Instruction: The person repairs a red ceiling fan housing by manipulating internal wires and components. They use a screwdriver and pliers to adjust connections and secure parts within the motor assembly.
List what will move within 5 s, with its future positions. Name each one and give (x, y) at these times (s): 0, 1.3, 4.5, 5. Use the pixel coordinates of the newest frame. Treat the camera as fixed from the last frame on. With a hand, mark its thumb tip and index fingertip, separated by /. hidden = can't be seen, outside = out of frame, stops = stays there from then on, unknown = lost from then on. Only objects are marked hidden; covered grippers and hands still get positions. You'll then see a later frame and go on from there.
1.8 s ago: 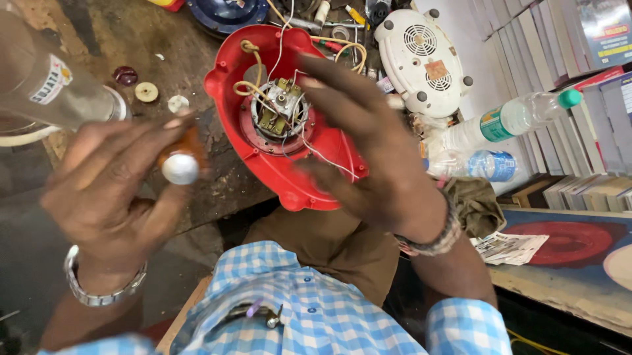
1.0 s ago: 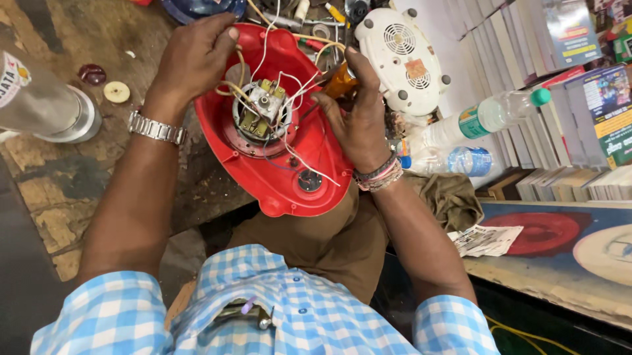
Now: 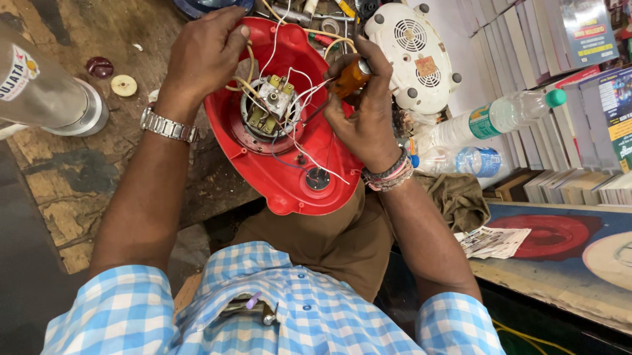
orange-handled screwdriver with silver cap: (343, 86) (330, 76) (330, 102) (330, 103)
left hand: (245, 29)/(241, 9) (226, 34)/(237, 8) (221, 33)/(223, 36) (221, 36)/(241, 18)
right hand: (331, 97)/(359, 49) (313, 92)/(324, 33) (332, 81)/(361, 73) (334, 84)/(360, 82)

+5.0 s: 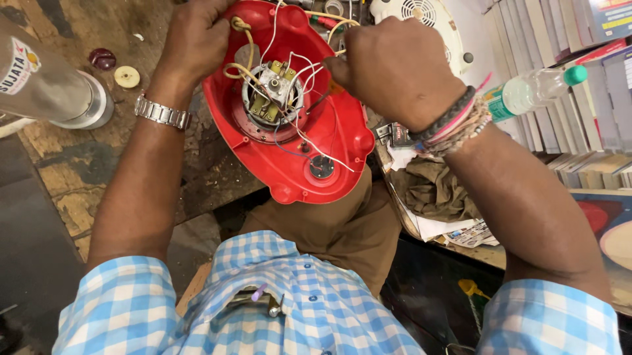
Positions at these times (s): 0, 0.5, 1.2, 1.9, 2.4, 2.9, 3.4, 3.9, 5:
red plastic housing with motor and wires: (284, 106) (285, 107) (278, 115) (279, 116) (275, 116) stops
orange-handled screwdriver with silver cap: (334, 88) (328, 81) (347, 80) (347, 91) (327, 94) hidden hidden hidden (321, 104)
left hand: (221, 22)/(241, 1) (223, 20)/outside (262, 10)/outside (260, 11)/outside (264, 9)/outside (263, 13)/outside stops
right hand: (337, 67)/(364, 64) (330, 68)/(352, 57) (362, 92)/(345, 101) (370, 120)/(353, 121) (322, 89)/(318, 108) (333, 82)/(318, 93) (360, 79)/(335, 85) (318, 66)/(298, 63) (321, 128)/(306, 125)

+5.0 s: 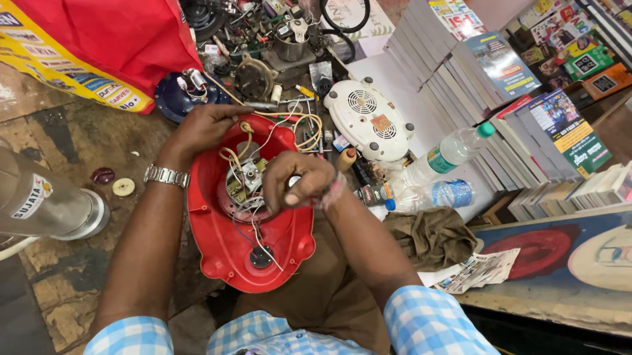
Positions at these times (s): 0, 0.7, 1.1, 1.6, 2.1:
red plastic housing with motor and wires: (251, 201) (250, 201) (264, 202) (267, 196) (284, 176)
orange-handled screwdriver with silver cap: (284, 187) (301, 173) (310, 166) (309, 172) (328, 143)
left hand: (234, 122)/(247, 110) (229, 119)/(243, 107) (206, 138)/(220, 120) (214, 131)/(226, 119) (207, 145)/(208, 131)
right hand: (286, 207)/(275, 206) (300, 156)/(287, 165) (307, 153)/(303, 165) (316, 158)/(311, 173) (319, 146)/(319, 113)

